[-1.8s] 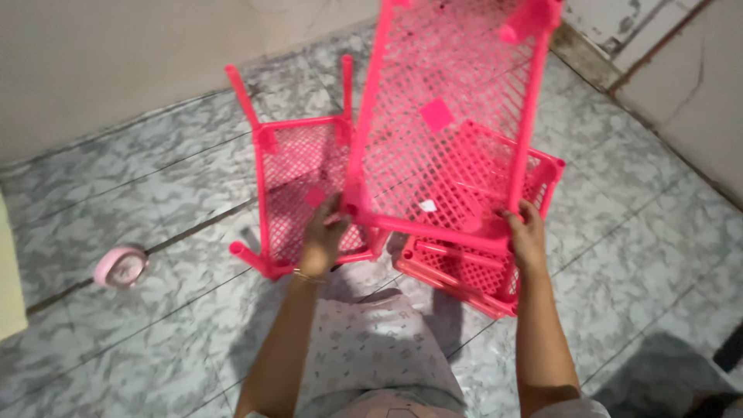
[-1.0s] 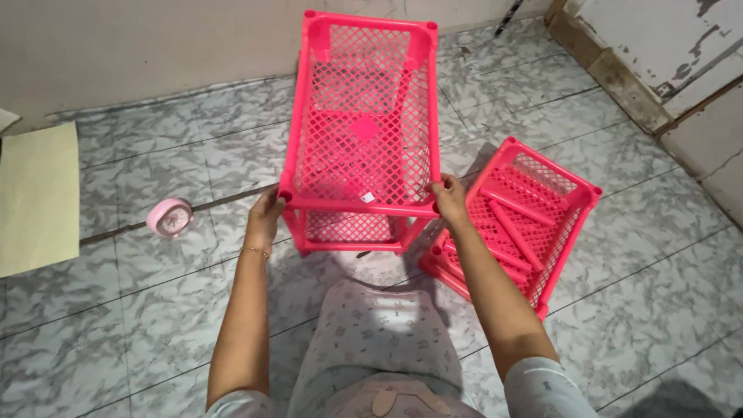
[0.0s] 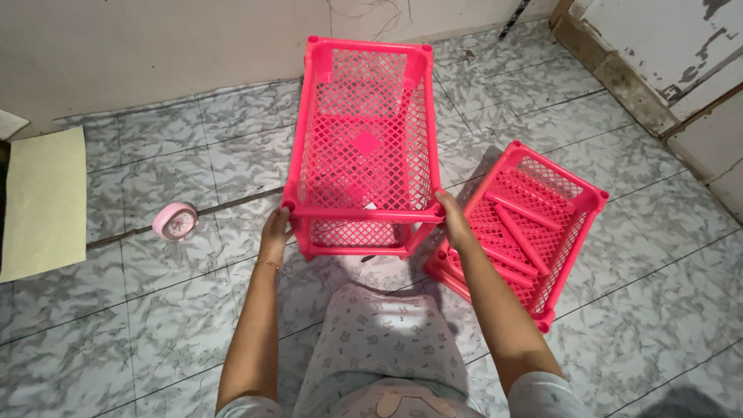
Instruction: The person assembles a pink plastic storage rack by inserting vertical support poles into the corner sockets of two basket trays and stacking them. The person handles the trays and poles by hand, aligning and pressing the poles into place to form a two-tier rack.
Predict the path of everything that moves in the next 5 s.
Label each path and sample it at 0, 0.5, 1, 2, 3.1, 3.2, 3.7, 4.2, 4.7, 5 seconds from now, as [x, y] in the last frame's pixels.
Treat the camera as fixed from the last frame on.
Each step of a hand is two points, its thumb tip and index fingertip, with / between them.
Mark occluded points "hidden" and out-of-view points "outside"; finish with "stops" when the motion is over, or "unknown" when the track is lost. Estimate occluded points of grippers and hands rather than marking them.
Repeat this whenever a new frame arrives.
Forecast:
pink mesh basket tray with white sticker: [366, 138] [369, 154] [366, 150] [369, 156] [356, 157] [356, 156] [358, 159] [372, 139] [379, 136] [384, 137]
pink mesh basket tray with four poles: [359, 189] [361, 207] [360, 205] [363, 208] [363, 208] [363, 208] [363, 208] [370, 199] [372, 191] [375, 191]
left hand: [284, 208]/[291, 207] [300, 241]/[305, 236] [309, 223]/[307, 210] [305, 214]/[296, 204] [435, 249]/[423, 219] [434, 248]/[422, 220] [434, 251]/[425, 222] [319, 213]/[310, 199] [349, 218]/[352, 226] [349, 218]/[353, 226]
right hand: [439, 193]/[436, 193] [453, 210]/[450, 212] [442, 206]/[437, 197] [453, 206]/[446, 200] [430, 229]/[420, 234] [431, 229]/[419, 232] [432, 230]/[421, 234] [467, 186]/[457, 194] [456, 216]/[444, 223] [366, 223]/[359, 234]

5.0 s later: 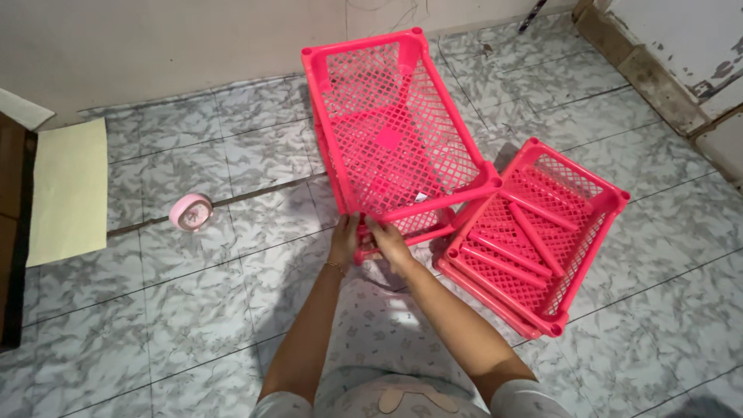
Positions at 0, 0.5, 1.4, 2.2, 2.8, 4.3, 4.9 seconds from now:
pink mesh basket tray with white sticker: [391, 131] [390, 132] [387, 129] [350, 146] [368, 147] [391, 129] [377, 137]
pink mesh basket tray with four poles: [381, 186] [379, 185] [378, 183] [348, 191] [370, 188] [383, 167] [376, 175]
left hand: [355, 212]/[360, 220] [353, 216]/[357, 225] [347, 218]/[346, 216] [345, 219]/[311, 208] [302, 198]/[295, 182] [284, 158]/[268, 148] [388, 189]/[349, 179]
right hand: [372, 218]/[365, 228] [369, 220]/[361, 230] [484, 176]/[479, 180] [396, 234]/[393, 236] [478, 159]/[467, 170] [493, 174]/[489, 179] [453, 215]/[445, 218]

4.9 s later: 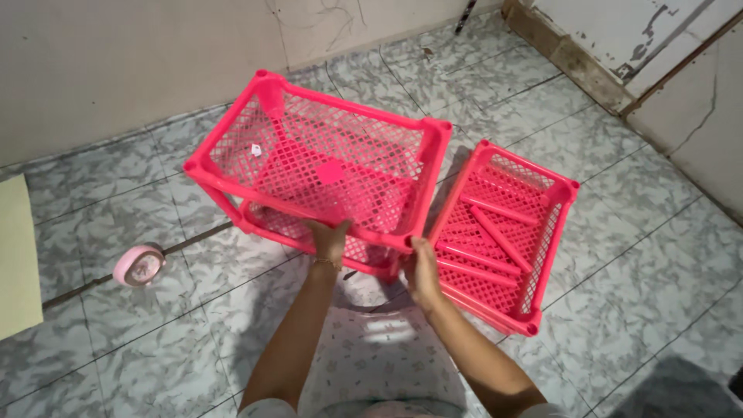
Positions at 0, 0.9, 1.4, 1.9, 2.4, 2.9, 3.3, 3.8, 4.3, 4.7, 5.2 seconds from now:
pink mesh basket tray with white sticker: [327, 167] [335, 172] [324, 173] [317, 178] [319, 179] [324, 179] [317, 179] [319, 174] [317, 180] [316, 173] [317, 173]
pink mesh basket tray with four poles: [331, 209] [337, 223] [332, 229] [321, 237] [319, 236] [319, 236] [319, 236] [319, 236] [320, 234] [325, 225] [323, 215]
left hand: [347, 217]/[306, 211] [317, 251]/[290, 233] [275, 263]/[260, 246] [271, 271]/[279, 271] [276, 273]/[287, 274] [279, 272]/[289, 272] [278, 269]/[286, 266] [285, 269]/[282, 257] [316, 263]/[292, 253] [414, 235]/[407, 212] [413, 234]/[407, 216]
right hand: [416, 239]/[408, 243] [450, 215]/[462, 206] [426, 221]/[426, 222] [295, 266]/[301, 259] [287, 277]/[303, 272] [290, 274]/[307, 269] [287, 280]/[301, 269] [290, 282]/[300, 270] [432, 197]/[432, 196] [423, 213]/[413, 214] [421, 217]/[410, 217]

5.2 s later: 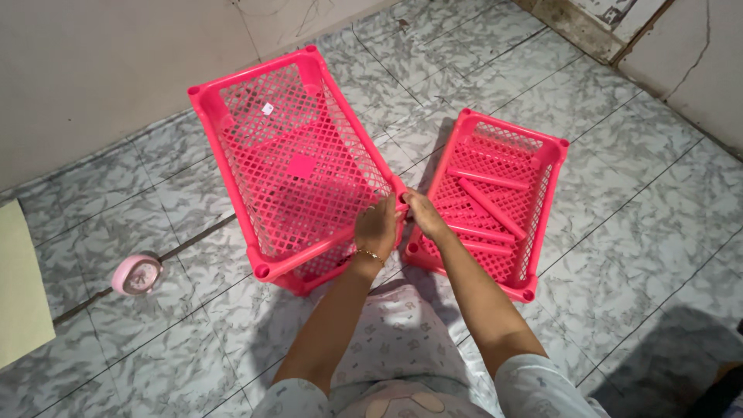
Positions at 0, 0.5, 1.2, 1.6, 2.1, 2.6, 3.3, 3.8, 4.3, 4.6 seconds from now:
pink mesh basket tray with white sticker: [298, 165] [298, 163] [291, 155] [289, 162] [296, 172] [299, 177] [299, 179] [297, 184] [300, 189] [303, 190]
pink mesh basket tray with four poles: [313, 214] [313, 214] [313, 214] [308, 201] [313, 217] [320, 221] [316, 222] [316, 229] [322, 230] [322, 230]
pink plastic support pole: [475, 246] [475, 246] [463, 243] [464, 244] [490, 203] [419, 178] [403, 179] [397, 187] stops
left hand: [399, 213]/[392, 196] [396, 211]/[387, 190] [401, 221]/[388, 194] [404, 221]/[388, 197] [406, 237]/[387, 212] [407, 236]/[387, 214] [405, 230]/[389, 218] [406, 226]/[388, 218] [407, 227]/[391, 221] [407, 230]/[392, 227]
right hand: [407, 195]/[397, 197] [427, 200]/[416, 199] [497, 259]/[500, 242] [494, 252]/[494, 245] [514, 181]/[517, 156] [435, 152]/[430, 116] [410, 152]/[397, 128] [401, 170]/[384, 147] [400, 159]/[381, 139] [400, 162]/[383, 138]

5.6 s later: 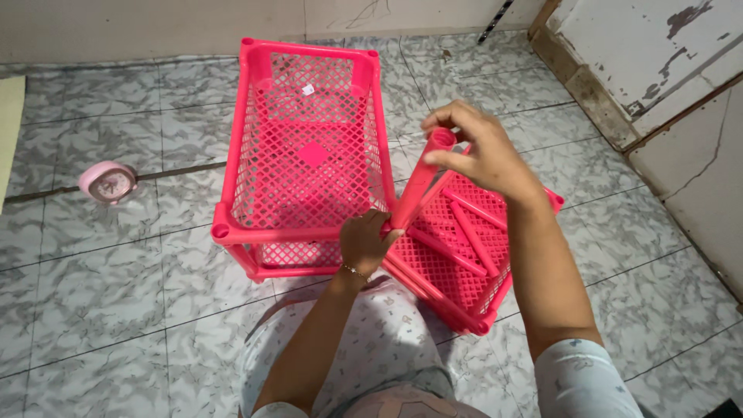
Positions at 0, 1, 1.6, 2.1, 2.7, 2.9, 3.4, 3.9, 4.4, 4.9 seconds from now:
pink mesh basket tray with white sticker: [310, 151] [309, 151] [310, 150] [310, 152] [311, 153] [309, 150] [307, 136] [305, 122] [309, 112] [303, 118]
pink plastic support pole: [419, 181] [417, 182] [412, 179] [410, 178] [412, 178] [408, 175] [409, 168] [416, 184] [407, 201] [406, 199]
left hand: [404, 232]/[388, 217] [404, 234]/[389, 218] [404, 232]/[387, 215] [401, 231]/[386, 216] [401, 233]/[386, 217] [398, 230]/[383, 214] [395, 219]/[378, 206] [393, 217]/[380, 202] stops
right hand: [424, 159]/[426, 125] [433, 163]/[427, 130] [422, 155]/[419, 130] [419, 159]/[422, 127] [417, 159]/[429, 135] [405, 155]/[422, 131] [416, 150]/[421, 118] [423, 153]/[414, 123] [410, 175]/[410, 145] [416, 175]/[409, 147]

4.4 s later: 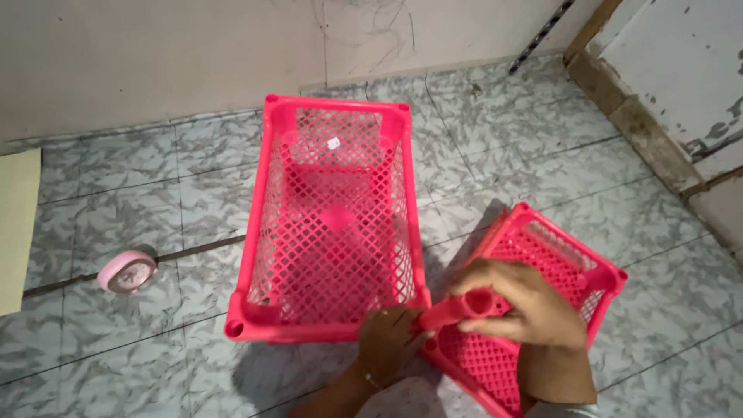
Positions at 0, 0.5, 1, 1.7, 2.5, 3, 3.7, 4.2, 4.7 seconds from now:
pink mesh basket tray with white sticker: [336, 217] [330, 221] [342, 227] [342, 226] [338, 229] [360, 202] [382, 189] [386, 185] [369, 190]
pink mesh basket tray with four poles: [334, 247] [334, 247] [334, 247] [334, 247] [335, 257] [356, 242] [378, 223] [378, 223] [363, 234]
pink plastic support pole: [450, 311] [448, 306] [467, 301] [465, 288] [448, 277] [512, 198] [530, 206] [530, 206] [543, 196]
pink plastic support pole: [500, 352] [500, 352] [500, 352] [500, 352] [500, 352] [500, 352] [513, 341] [515, 340] [534, 310]
left hand: [432, 334]/[419, 313] [430, 333]/[418, 312] [439, 333]/[427, 314] [437, 332]/[427, 312] [261, 298]/[239, 275] [329, 332]/[313, 288] [356, 340]/[348, 302] [356, 340]/[344, 306] [366, 332]/[363, 307]
right hand: [464, 330]/[460, 293] [470, 329]/[459, 292] [485, 337]/[485, 295] [473, 310]/[509, 288] [412, 329]/[422, 304] [477, 254]/[477, 245] [534, 340]/[526, 346] [539, 338]/[529, 344] [559, 300]/[554, 293]

